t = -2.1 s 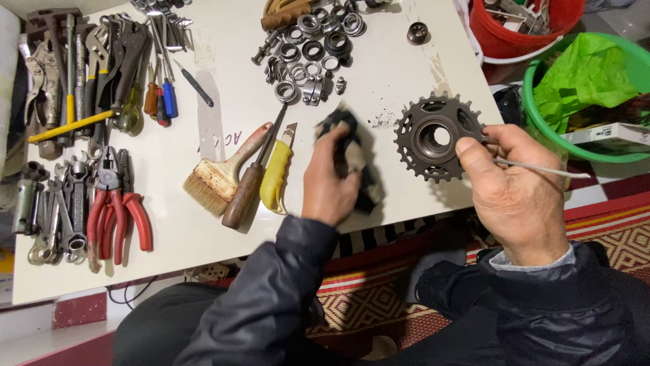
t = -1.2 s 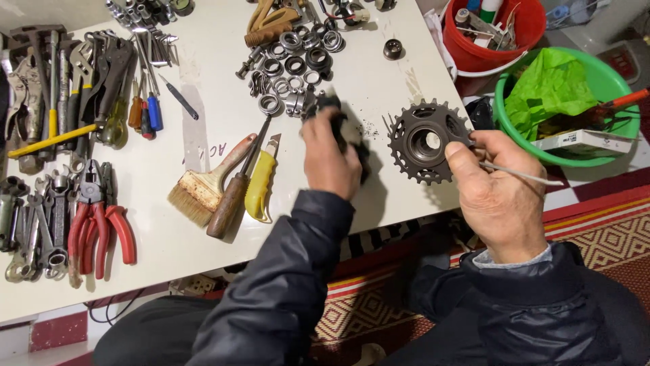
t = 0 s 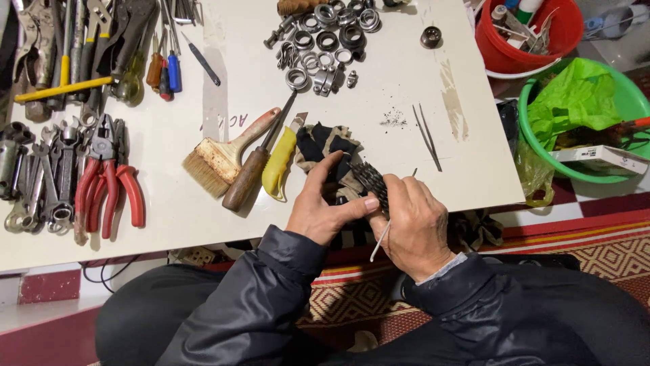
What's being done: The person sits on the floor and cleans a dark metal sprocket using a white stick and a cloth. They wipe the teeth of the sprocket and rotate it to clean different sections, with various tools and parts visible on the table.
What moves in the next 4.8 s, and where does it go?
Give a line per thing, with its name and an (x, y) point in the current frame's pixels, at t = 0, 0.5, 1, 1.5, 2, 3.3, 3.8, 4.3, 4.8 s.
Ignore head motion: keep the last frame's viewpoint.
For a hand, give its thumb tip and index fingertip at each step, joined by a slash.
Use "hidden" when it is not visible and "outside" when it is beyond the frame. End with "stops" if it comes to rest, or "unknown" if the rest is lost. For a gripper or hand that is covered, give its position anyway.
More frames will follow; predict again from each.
dark metal sprocket: (372, 185) (367, 186) (366, 183) (372, 177) (384, 178) (381, 169) stops
black and beige cloth: (325, 153) (332, 153) (336, 152) (343, 146) (318, 150) (312, 147) stops
thin white stick: (387, 228) (395, 231) (404, 225) (431, 221) (405, 222) (487, 196) (491, 203) (453, 223) (435, 227)
left hand: (378, 201)/(340, 151) (383, 204)/(349, 151) (386, 207)/(339, 152) (390, 196)/(344, 141) (349, 160)/(307, 143) (389, 187)/(367, 138) (387, 189)/(362, 141) (388, 188)/(365, 141) (383, 189)/(364, 141)
right hand: (371, 197)/(385, 178) (376, 206)/(382, 184) (383, 209)/(382, 185) (397, 213)/(403, 178) (380, 193)/(393, 180) (449, 169)/(434, 152) (444, 177)/(436, 165) (411, 193)/(410, 181) (397, 193)/(396, 183)

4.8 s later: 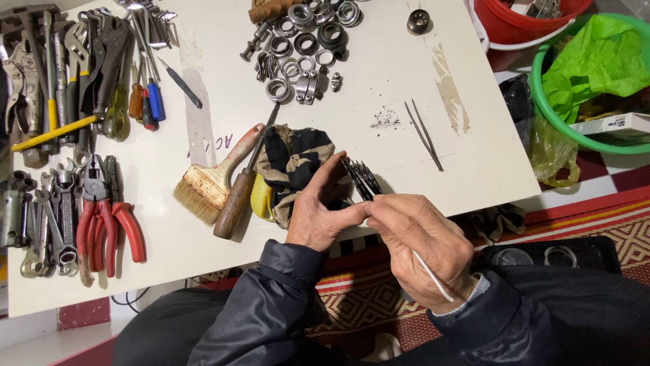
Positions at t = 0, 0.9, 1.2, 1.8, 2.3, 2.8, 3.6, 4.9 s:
thin white stick: (416, 255) (408, 248) (408, 256) (394, 245) (387, 247) (396, 260) (397, 256) (406, 273)
right hand: (372, 219)/(369, 208) (368, 208)/(366, 207) (360, 216)/(364, 209) (358, 210)/(357, 203) (351, 208)/(348, 212) (350, 220)/(352, 213) (356, 218)/(357, 214) (358, 234)/(361, 223)

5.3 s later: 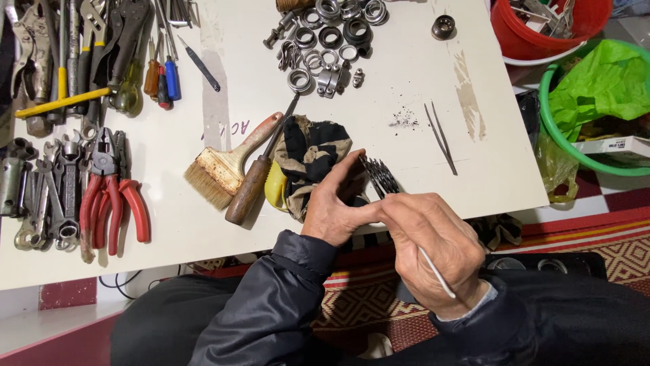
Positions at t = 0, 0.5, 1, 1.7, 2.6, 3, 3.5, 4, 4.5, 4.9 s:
thin white stick: (421, 250) (403, 242) (405, 248) (418, 245) (441, 253) (452, 248) (430, 260) (426, 261) (416, 251) (424, 258)
right hand: (381, 207)/(382, 205) (367, 202)/(367, 204) (368, 208)/(364, 206) (374, 208)/(379, 203) (389, 212)/(395, 202) (412, 218)/(411, 206) (389, 221)/(390, 211) (387, 219)/(388, 212) (382, 209)/(382, 203) (387, 217)/(388, 210)

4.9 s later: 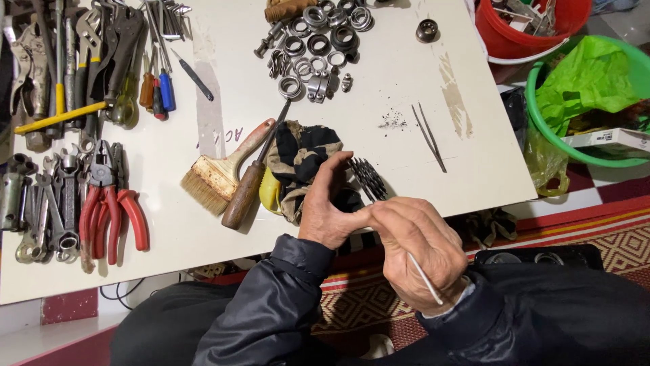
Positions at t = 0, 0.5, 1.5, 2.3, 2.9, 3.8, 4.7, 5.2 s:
left hand: (379, 205)/(349, 154) (376, 206)/(344, 151) (379, 210)/(345, 152) (376, 204)/(342, 150) (375, 204)/(343, 150) (371, 202)/(346, 158) (374, 198)/(337, 147) (373, 202)/(341, 148)
right hand: (374, 217)/(374, 210) (362, 214)/(364, 213) (362, 208)/(362, 208) (365, 217)/(365, 215) (369, 222)/(367, 218) (375, 225)/(378, 217) (375, 226)/(367, 225) (368, 224)/(363, 222)

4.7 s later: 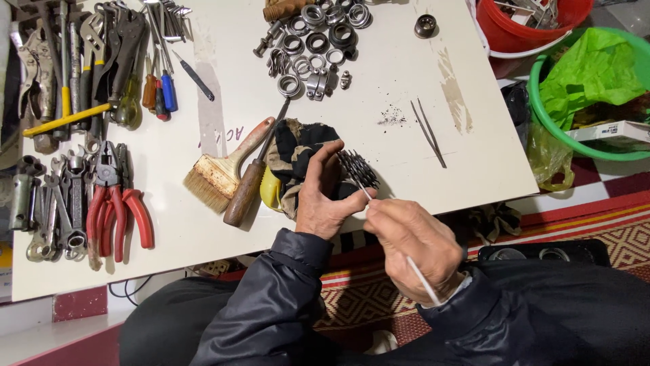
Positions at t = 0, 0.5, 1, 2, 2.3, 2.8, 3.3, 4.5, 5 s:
thin white stick: (407, 257) (403, 255) (406, 260) (438, 235) (428, 237) (414, 252) (407, 240) (409, 245) (417, 254)
right hand: (371, 219)/(363, 218) (364, 217)/(359, 214) (367, 217)/(368, 212) (393, 208)/(396, 196) (387, 211)/(389, 199) (374, 218)/(378, 209) (372, 205)/(363, 199) (383, 204)/(374, 202) (386, 213)/(379, 211)

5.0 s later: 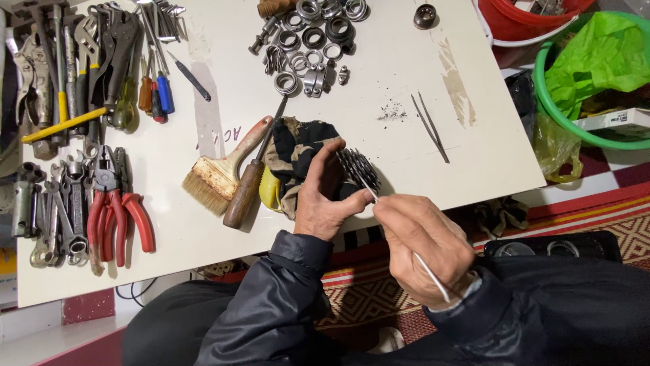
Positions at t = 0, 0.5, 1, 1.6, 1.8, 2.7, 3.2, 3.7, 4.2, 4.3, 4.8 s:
thin white stick: (415, 253) (429, 263) (414, 251) (419, 247) (400, 226) (423, 249) (420, 254) (432, 246) (415, 238) (417, 242) (423, 250)
left hand: (370, 192)/(340, 143) (370, 190)/(339, 140) (374, 186)/(339, 140) (376, 188)/(336, 138) (379, 197)/(340, 140) (375, 188)/(340, 140) (379, 187)/(335, 137) (379, 190)/(336, 137) (381, 195)/(340, 139) (377, 190)/(338, 138) (382, 191)/(329, 133)
right hand: (383, 212)/(376, 209) (388, 218)/(385, 214) (386, 209)/(375, 207) (381, 205)/(371, 208) (373, 189)/(361, 193) (390, 208)/(384, 206) (389, 209)/(374, 211) (392, 206)/(384, 207) (384, 196)/(370, 200) (382, 197)/(370, 201) (388, 207)/(377, 210)

